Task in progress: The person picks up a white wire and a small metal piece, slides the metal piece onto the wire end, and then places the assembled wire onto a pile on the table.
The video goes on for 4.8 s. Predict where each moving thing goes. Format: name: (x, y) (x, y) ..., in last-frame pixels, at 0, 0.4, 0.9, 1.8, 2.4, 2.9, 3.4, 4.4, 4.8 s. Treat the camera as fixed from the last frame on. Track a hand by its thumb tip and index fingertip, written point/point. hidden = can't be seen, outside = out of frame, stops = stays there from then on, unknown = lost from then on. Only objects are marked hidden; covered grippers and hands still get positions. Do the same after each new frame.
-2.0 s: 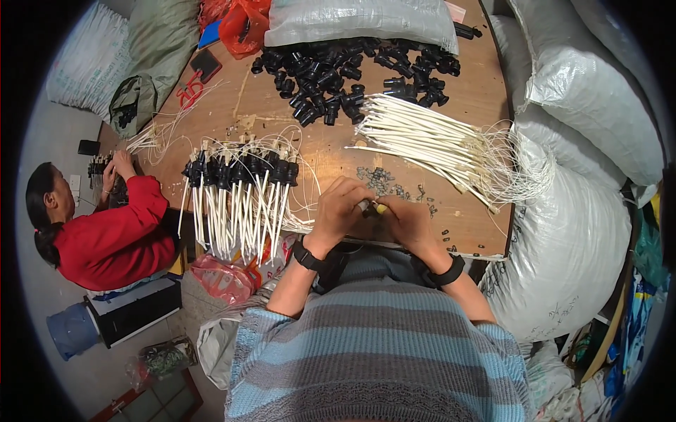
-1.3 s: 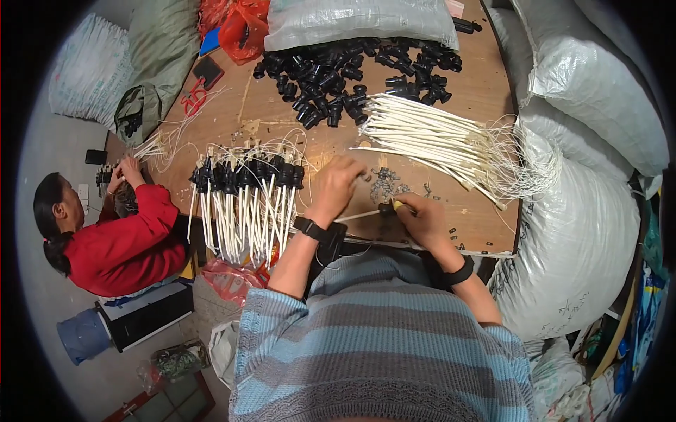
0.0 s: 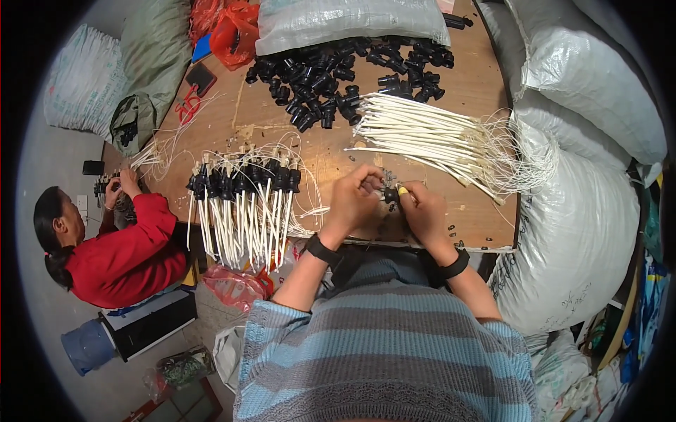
black plastic socket: (390, 195) (383, 200) (380, 196) (365, 209) (355, 217) (343, 222) (330, 227) hidden hidden
white sleeved wire: (316, 212) (316, 210) (315, 199) (314, 218) (301, 257) (292, 261) (283, 266) hidden hidden
left hand: (373, 189)/(380, 180) (376, 190)/(382, 185) (376, 205)/(386, 187) (377, 213)/(384, 201) (351, 228)/(356, 208) (371, 252)/(367, 263) (328, 235)/(330, 217) (322, 153)/(336, 135) (331, 160)/(335, 143)
right hand: (401, 191)/(400, 189) (391, 203)/(394, 199) (403, 209)/(392, 189) (385, 214)/(399, 211) (377, 237)/(377, 214) (380, 246)/(379, 242) (422, 221)/(419, 215) (436, 170)/(441, 166) (434, 195)/(431, 190)

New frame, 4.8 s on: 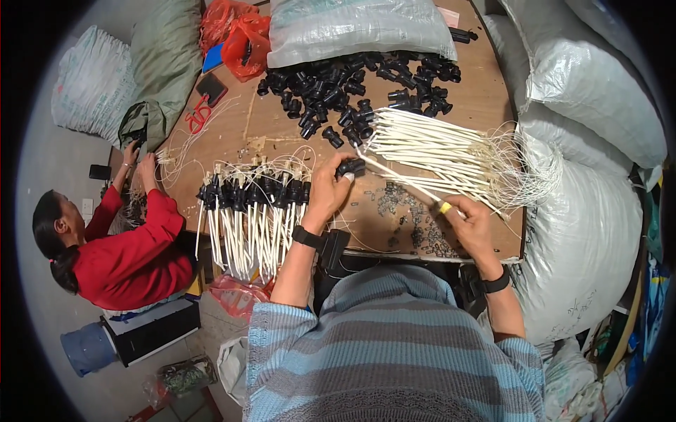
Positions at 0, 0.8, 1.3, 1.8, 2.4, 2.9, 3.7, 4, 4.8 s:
black plastic socket: (352, 168) (357, 188) (361, 201) (377, 206) (385, 215) (378, 216) (383, 216) hidden hidden
white sleeved wire: (407, 181) (330, 231) (374, 184) (393, 194) (320, 231) (321, 228) (317, 224) (315, 233) (327, 244)
left hand: (343, 173)/(348, 156) (401, 218)/(411, 206) (369, 207)/(370, 198) (372, 215)/(381, 195) (370, 223)/(384, 203) (377, 220)/(382, 208) (375, 219)/(376, 205) (370, 225)/(377, 219) (381, 206)/(384, 197)
right hand: (444, 208)/(441, 203) (425, 206)/(432, 204) (397, 225)/(405, 217) (405, 219)/(408, 220) (401, 218)/(403, 213) (400, 226)/(397, 220) (399, 221)/(395, 215) (395, 229)/(388, 219) (397, 209)/(393, 206)

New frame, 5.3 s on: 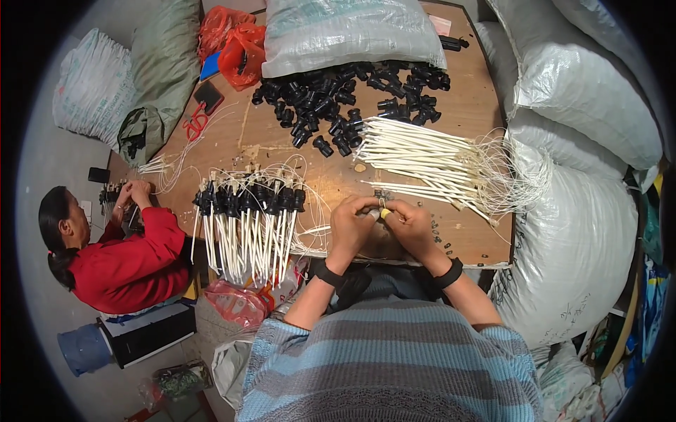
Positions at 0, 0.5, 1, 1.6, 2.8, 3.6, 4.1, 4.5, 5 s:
black plastic socket: hidden hidden (379, 220) (386, 226) (239, 207) hidden hidden hidden hidden
white sleeved wire: (317, 229) (317, 222) (320, 242) (315, 240) (263, 252) hidden hidden hidden hidden
black plastic socket: (323, 146) (323, 146) (323, 146) (323, 146) hidden hidden (340, 186) (343, 199) (352, 196)
white sleeved wire: hidden hidden hidden hidden hidden (406, 191) (385, 204) stops
left hand: (369, 211)/(374, 199) (362, 210)/(366, 203) (379, 227)/(387, 210) (380, 233)/(388, 219) (276, 206)/(264, 202) (326, 157)/(332, 141) (338, 192)/(342, 177) (336, 202)/(341, 188) (342, 203)/(352, 188)
right hand: (386, 213)/(382, 207) (387, 220)/(389, 212) (407, 227)/(397, 214) (399, 230)/(390, 218) (362, 238)/(354, 234) (441, 197)/(444, 196) (422, 204)/(420, 195) (410, 221)/(403, 212) (413, 223)/(405, 213)

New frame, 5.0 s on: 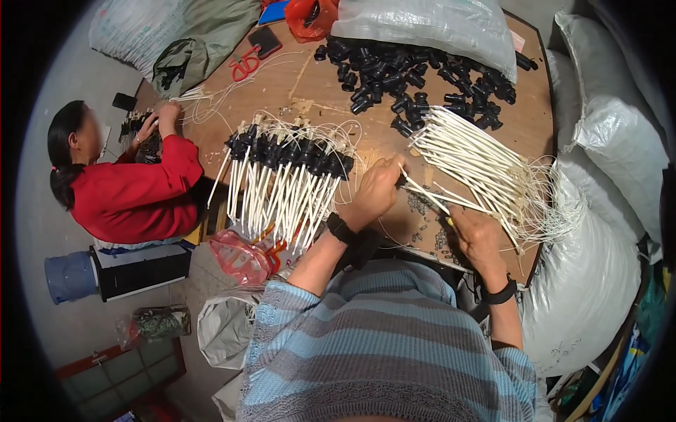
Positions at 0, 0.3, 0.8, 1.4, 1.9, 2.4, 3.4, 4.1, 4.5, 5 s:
black plastic socket: (400, 178) (398, 192) (400, 194) (402, 196) (408, 202) (409, 208) hidden (425, 217) (434, 205) (425, 213)
white sleeved wire: (427, 195) (434, 211) (366, 208) (420, 187) (345, 211) (346, 211) (341, 226) (396, 219) (368, 212) (365, 201)
left hand: (389, 182)/(403, 170) (397, 186)/(409, 184) (428, 219)/(443, 206) (404, 205)/(408, 192) (394, 208)/(409, 194) (397, 214)/(411, 200) (402, 218)/(413, 214) (391, 178)/(409, 165) (424, 204)/(436, 198) (419, 203)/(426, 199)
right hand: (454, 221)/(449, 210) (460, 222)/(462, 197) (455, 207)/(458, 188) (423, 222)/(423, 214) (431, 214)/(427, 205) (429, 218)/(425, 210) (422, 230)/(416, 218) (438, 215)/(436, 211) (442, 205)/(441, 201) (435, 216)/(435, 206)

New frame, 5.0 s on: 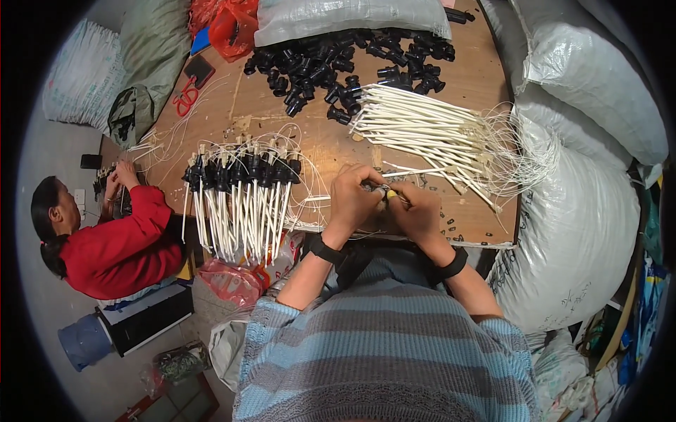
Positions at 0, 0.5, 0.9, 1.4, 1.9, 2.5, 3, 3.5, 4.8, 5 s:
black plastic socket: (382, 195) (381, 188) (378, 193) (331, 183) (278, 173) hidden hidden hidden hidden hidden
white sleeved wire: (319, 198) (312, 182) (302, 188) (290, 196) (277, 205) hidden hidden hidden hidden hidden
black plastic socket: (338, 115) (338, 115) (338, 115) (338, 115) (338, 115) (340, 138) (342, 157) (363, 168) (357, 180) (362, 182)
white sleeved wire: hidden hidden hidden hidden hidden (388, 148) (379, 169) (408, 177) (377, 161) (381, 171)
left hand: (375, 187)/(379, 180) (377, 187)/(385, 172) (378, 200)/(382, 188) (381, 206)/(385, 178) (269, 179)/(259, 161) (337, 129)/(346, 116) (342, 162)/(347, 150) (357, 169)/(370, 157) (356, 190)/(361, 177) (347, 192)/(361, 174)
right hand: (394, 195)/(390, 185) (400, 191)/(396, 184) (397, 202)/(384, 181) (383, 202)/(384, 190) (405, 176)/(404, 168) (430, 168)/(434, 170) (419, 191)/(415, 182) (444, 186)/(440, 164) (387, 198)/(389, 194) (392, 191)/(388, 183)

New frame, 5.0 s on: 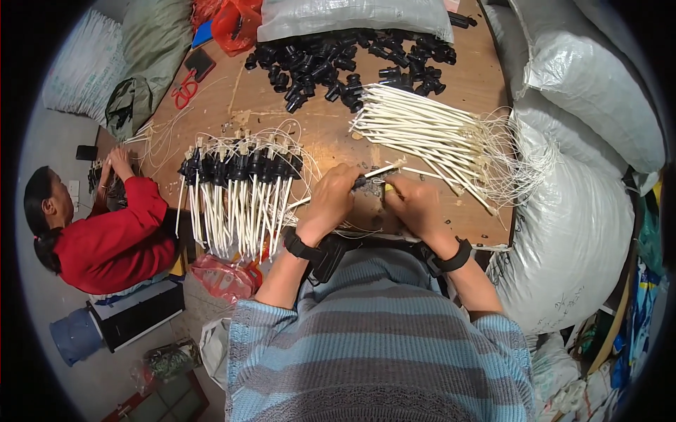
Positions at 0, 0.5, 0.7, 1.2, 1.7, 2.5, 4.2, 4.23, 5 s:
black plastic socket: (360, 181) (369, 202) (372, 197) (378, 199) (382, 201) (379, 191) (291, 168) (291, 168) hidden
white sleeved wire: (379, 171) (308, 208) (305, 199) (352, 206) (351, 206) (311, 198) (284, 200) (284, 200) hidden
left hand: (345, 191)/(359, 173) (362, 204)/(381, 184) (357, 199)/(370, 183) (351, 169)/(354, 158) (340, 165)/(344, 155) (368, 184)/(370, 180) (273, 159)/(265, 136) (290, 158)/(286, 132) (326, 151)/(332, 140)
right hand: (390, 190)/(386, 183) (381, 201)/(375, 192) (384, 202)/(375, 188) (389, 197)/(387, 190) (395, 194)/(393, 191) (385, 195)/(392, 192) (387, 193)/(389, 176) (395, 192)/(399, 179) (434, 180)/(439, 177)

